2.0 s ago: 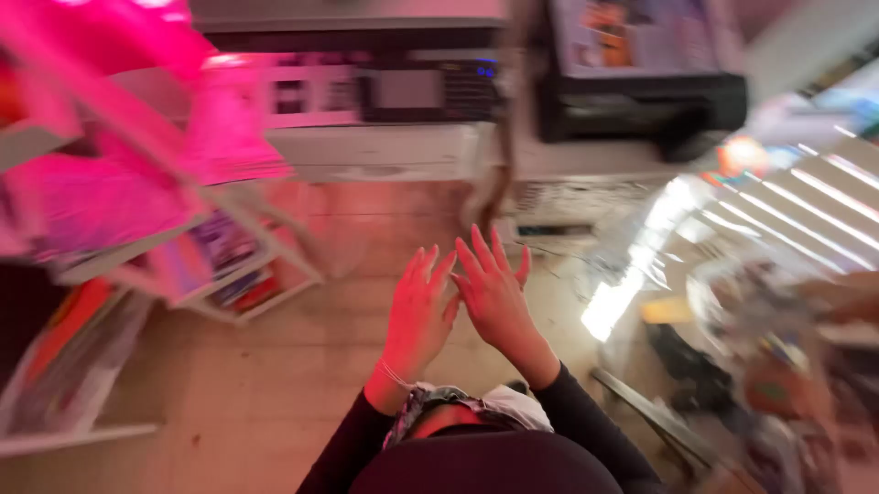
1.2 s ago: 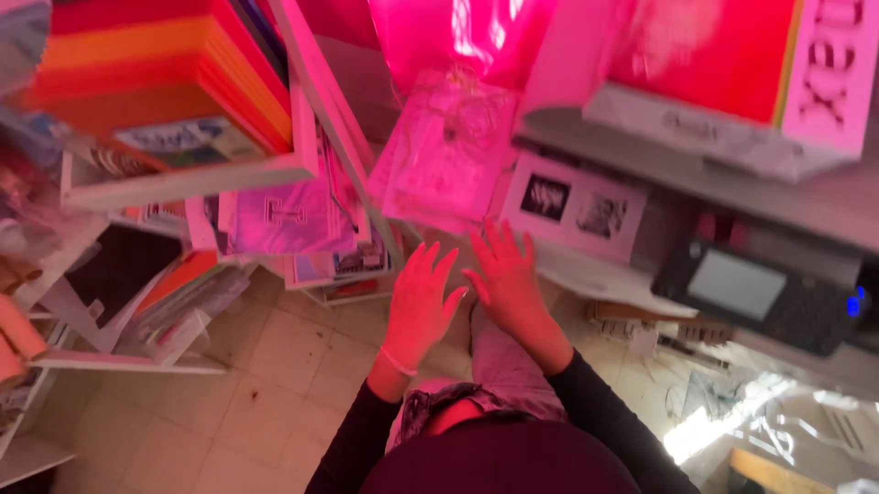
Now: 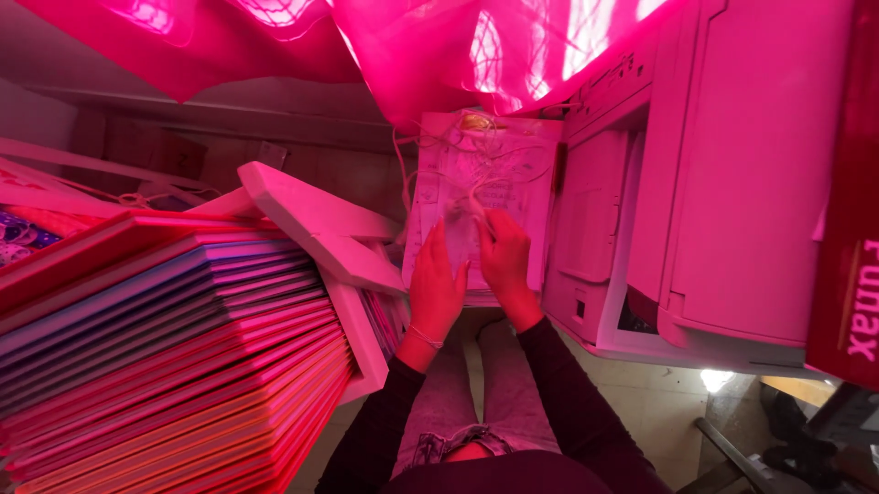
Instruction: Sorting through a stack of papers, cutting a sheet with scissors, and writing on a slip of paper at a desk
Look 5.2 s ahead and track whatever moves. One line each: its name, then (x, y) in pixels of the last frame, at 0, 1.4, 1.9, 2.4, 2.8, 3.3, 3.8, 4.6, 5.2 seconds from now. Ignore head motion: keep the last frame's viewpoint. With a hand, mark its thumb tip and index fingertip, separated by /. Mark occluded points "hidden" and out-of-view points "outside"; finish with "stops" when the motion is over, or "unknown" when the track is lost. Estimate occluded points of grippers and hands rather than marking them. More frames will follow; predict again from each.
thin white cord: (470, 172) (423, 209) (402, 208) (418, 160) hidden hidden hidden hidden hidden
bunch of printed papers in plastic sleeves: (483, 199) (483, 199) (483, 199) (485, 203) (479, 203) (477, 205) (485, 209) (497, 210) (500, 207)
left hand: (470, 253)/(444, 221) (472, 282)/(480, 259) (446, 263)/(438, 247) (467, 253)/(450, 226) (457, 243)/(419, 219) (447, 243)/(419, 227) (444, 245)/(422, 230) (481, 246)/(472, 223) (453, 241)/(440, 232)
right hand: (478, 218)/(478, 221) (489, 297)/(499, 261) (495, 284)/(499, 256) (484, 277)/(499, 240) (476, 272)/(506, 214) (494, 234)/(539, 209) (494, 243)/(488, 221) (460, 287)/(474, 233) (472, 266)/(481, 239)

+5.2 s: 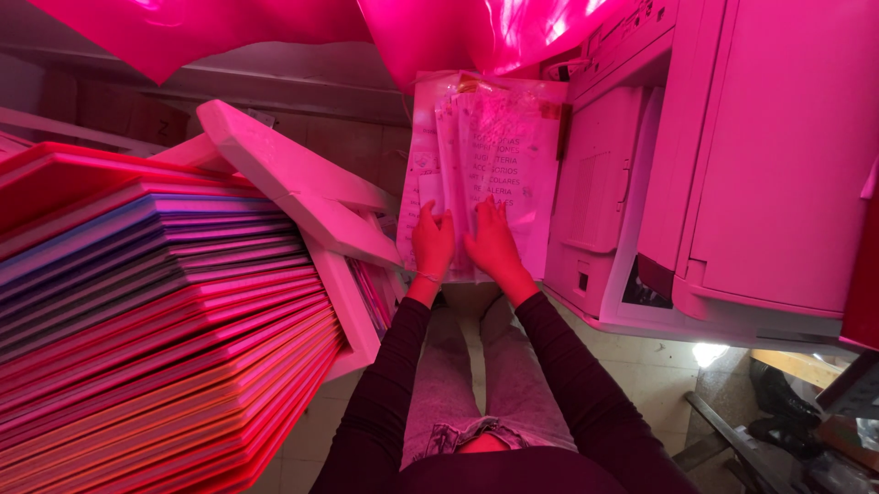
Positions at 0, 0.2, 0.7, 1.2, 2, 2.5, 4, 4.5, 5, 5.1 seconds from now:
bunch of printed papers in plastic sleeves: (497, 176) (510, 173) (518, 169) (520, 170) (522, 173) (521, 173) (526, 171) (519, 169) (514, 170) (488, 165)
creased sheet with handwritten notes: (430, 189) (430, 189) (439, 208) (430, 203) (448, 210) (449, 202) (448, 209) (447, 205) (441, 182) (430, 166)
left hand: (447, 210)/(433, 201) (476, 210)/(478, 219) (439, 224)/(417, 207) (428, 208)/(412, 195) (439, 225)/(411, 189) (463, 239)/(443, 205) (414, 234)/(422, 245) (450, 245)/(427, 217) (413, 241)/(418, 223) (412, 249)/(411, 236)
right hand: (467, 238)/(477, 209) (457, 247)/(483, 201) (502, 225)/(512, 208) (502, 228)/(512, 193) (522, 216)/(521, 214) (517, 209)/(517, 215) (529, 218)/(525, 219) (510, 220)/(515, 220) (485, 238)/(493, 211) (490, 230)/(494, 207)

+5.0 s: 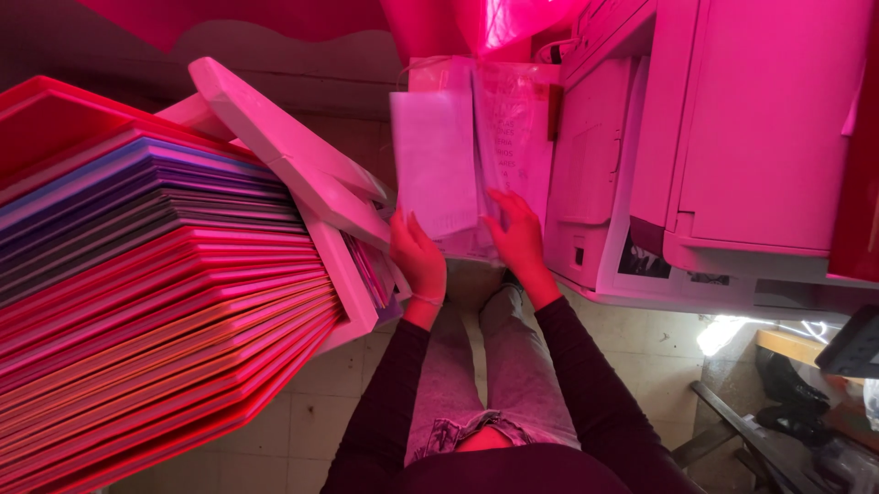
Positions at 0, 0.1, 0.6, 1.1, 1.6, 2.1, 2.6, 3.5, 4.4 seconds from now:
bunch of printed papers in plastic sleeves: (508, 151) (483, 147) (483, 147) (483, 147) (483, 147) hidden hidden hidden hidden
creased sheet with handwritten notes: (435, 162) (424, 142) (491, 263) (721, 414) outside outside outside outside outside
left hand: (409, 221)/(414, 203) (408, 226)/(406, 213) (490, 297)/(469, 241) (605, 423)/(621, 412) outside outside outside outside outside
right hand: (481, 217)/(488, 191) (485, 208)/(489, 185) (582, 353)/(542, 315) outside outside outside outside outside outside

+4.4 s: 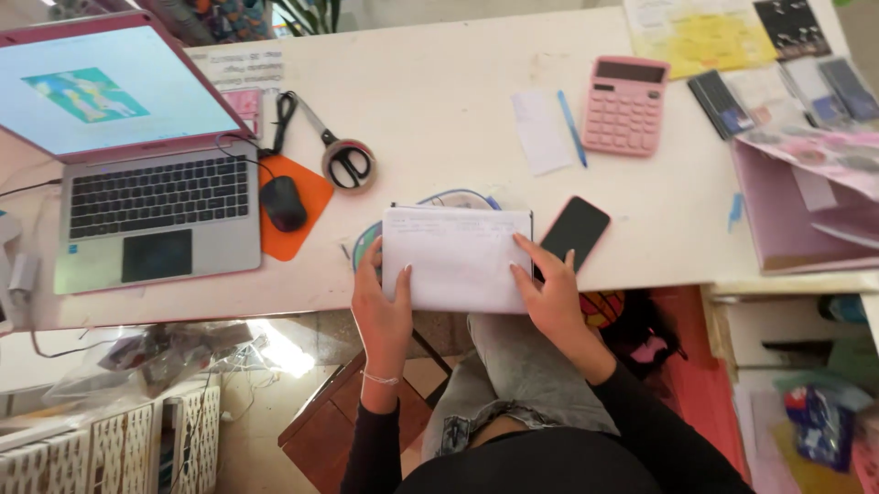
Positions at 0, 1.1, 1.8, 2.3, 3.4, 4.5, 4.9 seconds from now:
creased sheet with handwritten notes: (456, 259) (458, 127) (425, 150) (397, 143) (436, 147) (421, 149) (428, 149)
left hand: (405, 266)/(375, 236) (395, 139)/(384, 111) (362, 132)/(362, 132) (308, 138)/(317, 139) (380, 145)/(368, 126) (396, 137)/(348, 97) (390, 136)/(364, 108)
right hand: (514, 266)/(514, 235) (496, 171)/(516, 117) (463, 174)/(510, 128) (459, 183)/(463, 181) (478, 155)/(490, 157) (454, 161)/(466, 165) (464, 159)/(477, 161)

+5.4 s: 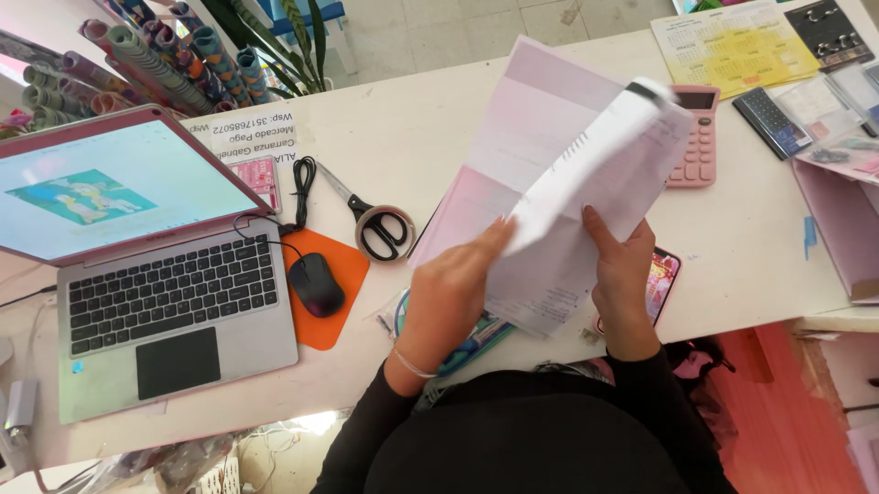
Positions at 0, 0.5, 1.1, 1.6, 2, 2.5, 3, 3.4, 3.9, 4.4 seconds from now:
creased sheet with handwritten notes: (584, 192) (501, 166) (628, 180) (640, 181) (640, 181) (640, 181) (654, 177) (688, 143) stops
creased mostly blank white sheet: (501, 158) (515, 325) (479, 244) (449, 202) (514, 246) (434, 185) (436, 207) (436, 177) (558, 177) (565, 157)
folded white sheet with black edge stripe: hidden hidden (560, 275) (560, 275) (560, 275) (560, 275) (560, 275) (505, 271) (667, 207) (655, 185)
left hand: (483, 254)/(511, 228) (435, 226)/(438, 191) (424, 245)/(400, 218) (372, 226)/(368, 227) (433, 253)/(430, 255) (357, 220)/(374, 226) (359, 222)/(372, 179) (373, 232)/(356, 193) (475, 209)/(477, 172) (588, 212)/(575, 162)
right hand: (582, 207)/(601, 199) (564, 219)/(587, 199) (690, 226)/(715, 196) (551, 229)/(559, 199) (603, 201)/(608, 205) (562, 244)/(601, 207) (597, 255)/(593, 227) (545, 261)/(575, 237) (741, 185)/(754, 179) (710, 181)/(742, 154)

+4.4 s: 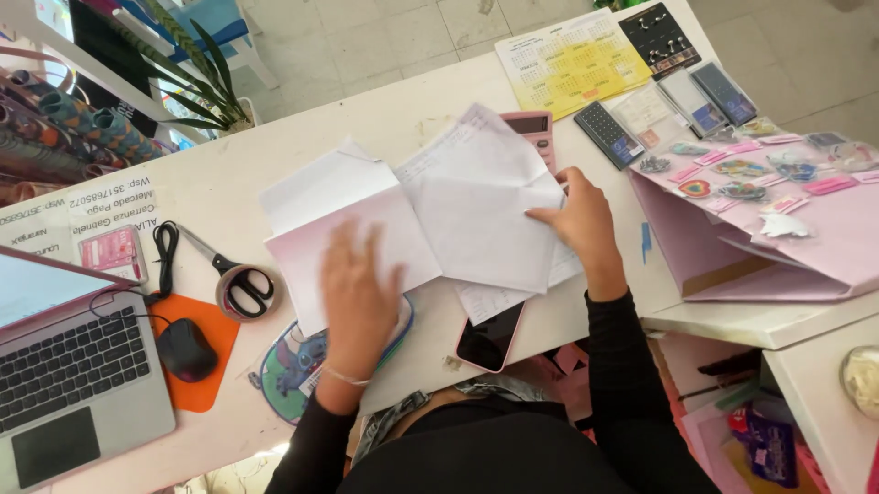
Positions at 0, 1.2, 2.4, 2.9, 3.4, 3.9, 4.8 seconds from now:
creased sheet with handwritten notes: (481, 144) (394, 66) (527, 95) stops
creased mostly blank white sheet: (350, 231) (365, 222) (365, 222) (332, 226) (296, 327) (157, 418) (154, 418)
folded white sheet with black edge stripe: (488, 220) (393, 134) (554, 165) stops
pink calculator: (530, 137) (524, 158) (549, 159) (552, 168) stops
left hand: (400, 267)/(378, 225) (371, 125)/(337, 139) (500, 238)/(494, 203) (322, 253)/(265, 229) (226, 324)/(209, 302) (205, 363)/(136, 343) (223, 345)/(192, 316)
right hand: (530, 213)/(557, 184) (487, 178)/(535, 126) (516, 187)/(563, 128) (419, 232)/(436, 186) (393, 269)/(371, 237) (282, 307)/(257, 310) (210, 293)/(237, 280)

